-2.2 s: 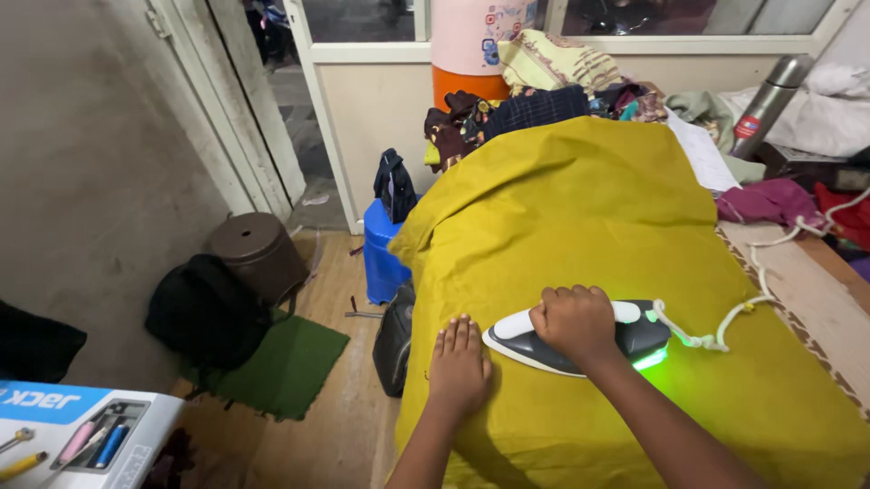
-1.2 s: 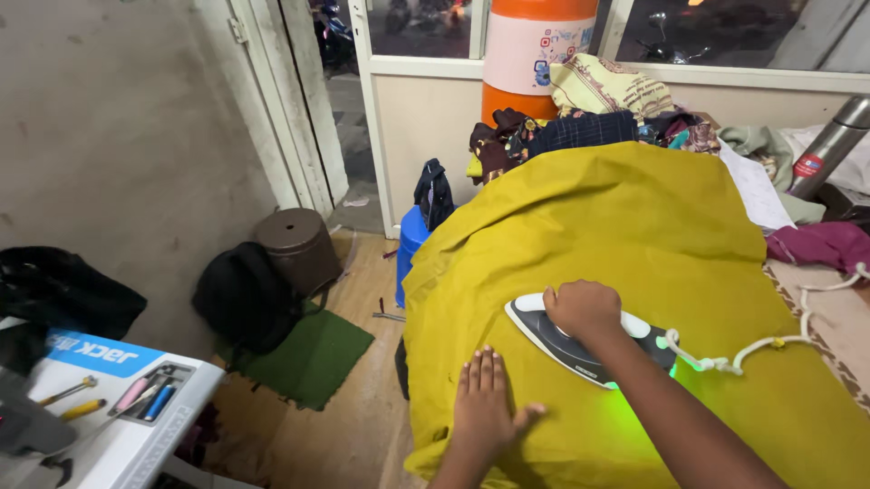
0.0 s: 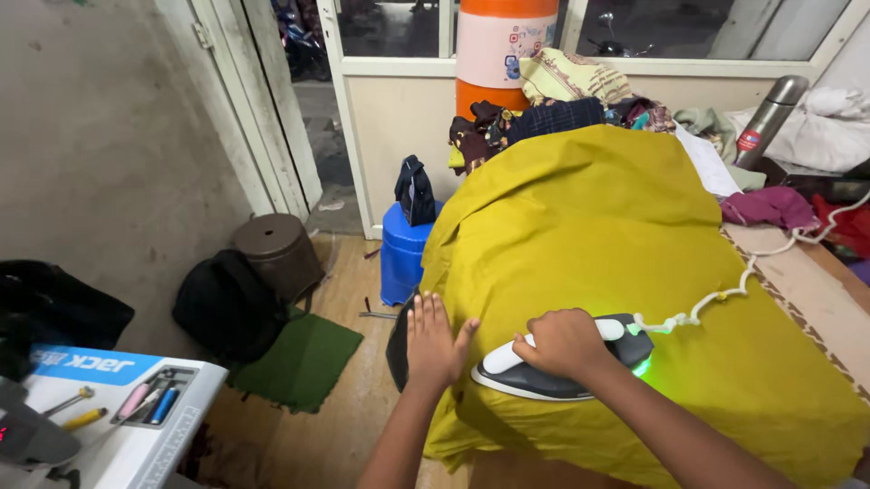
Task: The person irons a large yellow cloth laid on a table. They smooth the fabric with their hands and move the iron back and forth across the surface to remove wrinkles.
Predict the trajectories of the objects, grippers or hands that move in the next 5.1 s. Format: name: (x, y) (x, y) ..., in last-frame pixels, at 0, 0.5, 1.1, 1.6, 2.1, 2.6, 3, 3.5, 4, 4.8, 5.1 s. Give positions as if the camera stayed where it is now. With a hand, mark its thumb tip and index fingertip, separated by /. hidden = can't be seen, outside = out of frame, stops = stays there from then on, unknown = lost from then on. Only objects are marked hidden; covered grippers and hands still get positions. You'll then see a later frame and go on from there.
black and white electric iron: (564, 360) (554, 315) (538, 283) (517, 255) (513, 250) (547, 279) (563, 295) (562, 289) (544, 256) (543, 241) (549, 245)
left hand: (477, 321)/(432, 294) (487, 284)/(463, 279) (494, 260)/(463, 252) (551, 321)/(490, 288) (538, 337)/(480, 309) (531, 358)/(536, 332) (542, 368)/(544, 344) (542, 346)/(514, 307) (546, 334)/(511, 306) (526, 284)/(503, 259) (522, 283)/(495, 249)
right hand: (519, 338)/(543, 342) (500, 295)/(519, 300) (491, 265)/(504, 270) (483, 234)/(498, 240) (478, 225)/(494, 234) (510, 258)/(528, 264) (525, 272)/(544, 279) (526, 264)/(542, 271) (509, 229)/(524, 237) (514, 225)/(529, 230) (519, 226)/(533, 233)

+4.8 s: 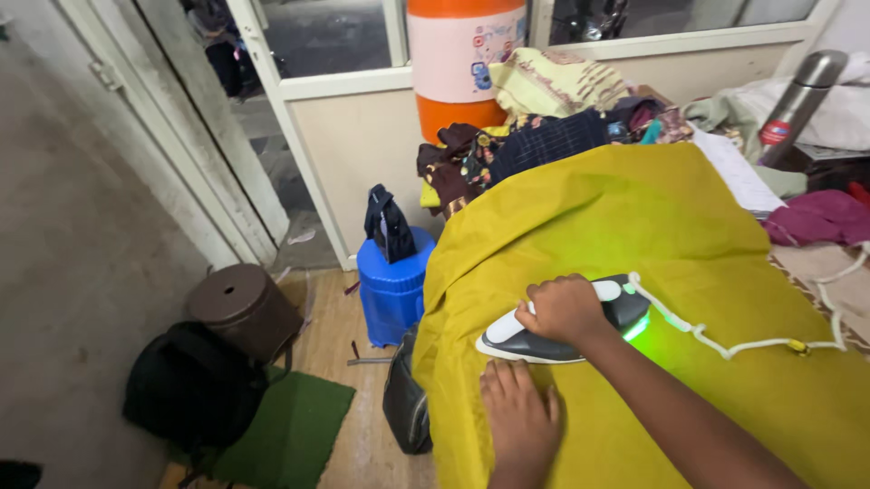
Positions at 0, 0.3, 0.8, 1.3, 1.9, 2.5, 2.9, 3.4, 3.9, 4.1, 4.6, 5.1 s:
black and white electric iron: (564, 322) (573, 326) (617, 344) (702, 357) (737, 368) (740, 368) (716, 337) (675, 303) (644, 271) (645, 271) (656, 299) (676, 320)
left hand: (552, 389)/(516, 358) (547, 390)/(502, 345) (561, 384)/(500, 349) (569, 392)/(513, 352) (567, 391)/(511, 352) (563, 383)/(532, 349) (593, 372)/(557, 336) (598, 348)/(553, 314) (590, 338)/(553, 312) (592, 336)/(557, 311) (587, 342)/(558, 316) (593, 371)/(556, 338)
right hand: (522, 304)/(542, 306) (529, 305)/(548, 308) (569, 316)/(588, 321) (652, 322)/(670, 332) (683, 332)/(702, 344) (684, 341)/(700, 342) (666, 305)/(684, 313) (629, 267)/(646, 277) (601, 231)/(615, 242) (602, 235)/(616, 246) (611, 267)/(626, 276) (629, 291)/(644, 298)

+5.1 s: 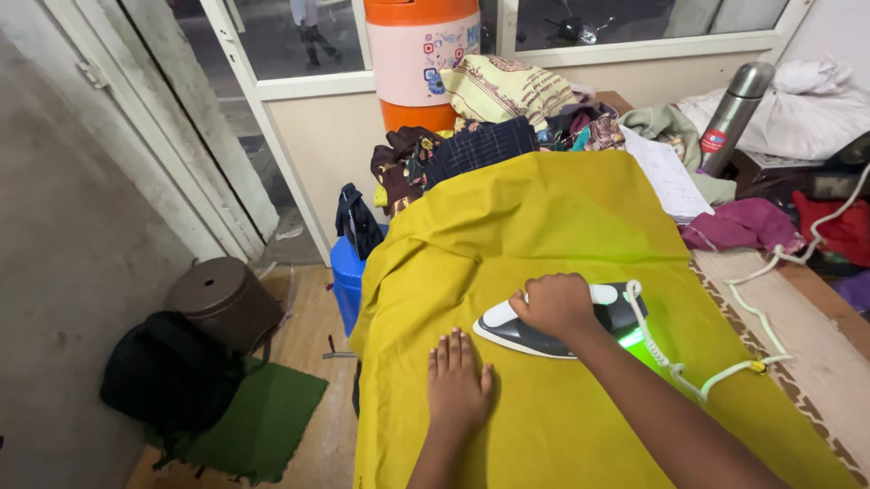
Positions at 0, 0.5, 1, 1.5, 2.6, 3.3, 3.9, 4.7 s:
black and white electric iron: (561, 321) (582, 346) (605, 378) (632, 411) outside outside outside (842, 464)
left hand: (487, 366)/(459, 335) (476, 394)/(440, 363) (477, 452)/(432, 421) (494, 477)/(434, 438) (466, 488)/(451, 443) (479, 488)/(448, 441) (645, 482)/(598, 433) (714, 487)/(622, 426)
right hand: (520, 292)/(537, 299) (536, 316)/(554, 323) (550, 343)/(570, 351) (574, 371)/(595, 383) outside (680, 481)/outside (773, 465)/(802, 472) (770, 417)/(797, 424)

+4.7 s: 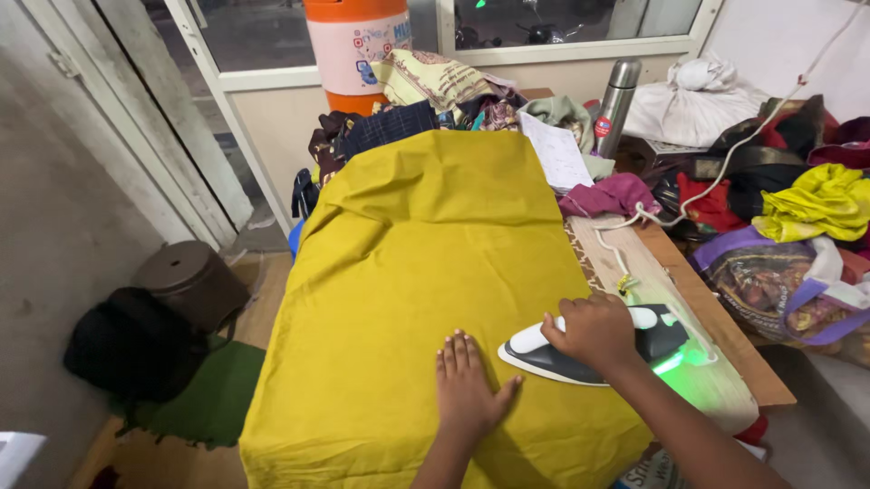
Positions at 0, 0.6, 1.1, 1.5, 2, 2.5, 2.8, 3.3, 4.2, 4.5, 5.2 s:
black and white electric iron: (594, 345) (574, 306) (554, 267) (541, 251) (533, 227) (526, 217) (524, 222) (525, 240) (511, 300) (516, 323) (555, 384)
left hand: (517, 376)/(462, 337) (503, 339)/(453, 303) (476, 291)/(446, 264) (473, 276)/(442, 248) (475, 261)/(442, 235) (469, 252)/(440, 229) (462, 256)/(439, 236) (441, 274)/(421, 252) (382, 319)/(364, 291) (379, 325)/(361, 297) (373, 354)/(353, 324)
right hand: (549, 314)/(571, 320) (536, 277)/(553, 283) (523, 244)/(540, 250) (511, 230)/(527, 235) (501, 202)/(517, 210) (493, 193)/(510, 200) (492, 200)/(507, 206) (491, 215)/(508, 222) (475, 269)/(495, 278) (480, 292)/(499, 299) (511, 350)/(530, 356)

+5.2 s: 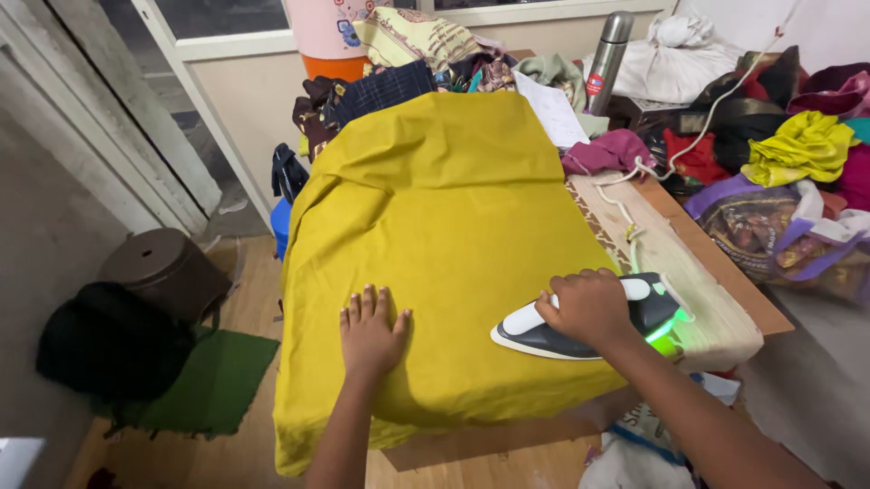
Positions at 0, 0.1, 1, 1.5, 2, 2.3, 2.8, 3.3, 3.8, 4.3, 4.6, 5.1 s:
black and white electric iron: (590, 321) (599, 327) (628, 334) (554, 333) (482, 339) (474, 327) (455, 275) (448, 237) (440, 214) (436, 218) (420, 228) (342, 247)
left hand: (405, 313)/(379, 287) (404, 322)/(377, 295) (384, 359)/(360, 325) (377, 346)/(354, 313) (372, 330)/(357, 296) (372, 322)/(360, 287) (373, 275)/(363, 250) (371, 261)/(356, 237) (369, 261)/(354, 237) (359, 277)/(342, 257) (357, 292)/(330, 271) (345, 331)/(316, 302)
right hand: (546, 294)/(563, 298) (556, 300)/(571, 304) (589, 315)/(603, 318) (514, 318)/(528, 318) (447, 316)/(461, 318) (442, 303)/(454, 304) (428, 258)/(439, 262) (423, 221)/(433, 225) (413, 194)/(426, 201) (406, 189)/(419, 199) (387, 204)/(402, 211) (306, 227)/(322, 231)

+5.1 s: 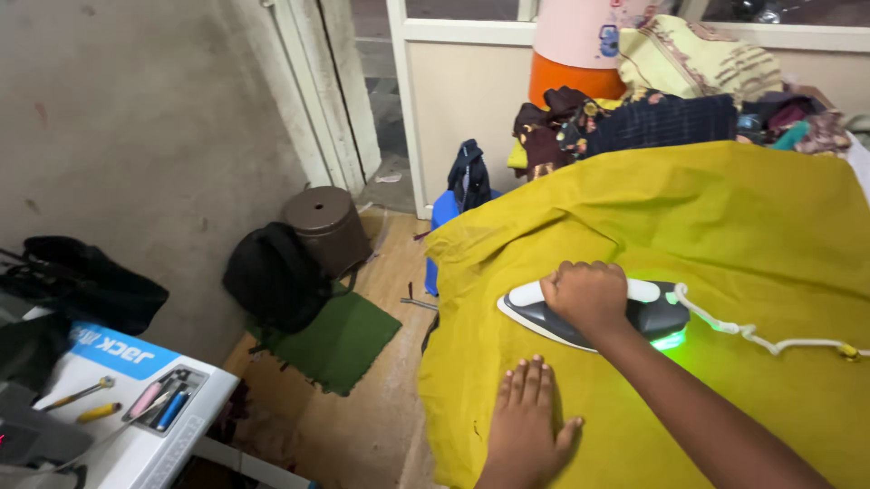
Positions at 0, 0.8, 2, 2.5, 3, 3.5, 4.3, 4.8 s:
black and white electric iron: (594, 314) (566, 337) (644, 483) outside outside outside (651, 428) (592, 392)
left hand: (577, 420)/(541, 365) (546, 477)/(509, 418) (533, 377)/(492, 359) (593, 442)/(571, 389) (606, 453)/(558, 382) (577, 427)/(560, 387) outside outside
right hand: (556, 275)/(570, 284) (524, 295)/(542, 305) (591, 454)/(605, 451) (741, 484)/(759, 488) outside (814, 457)/(831, 477) (605, 369)/(621, 381) (549, 346)/(564, 357)

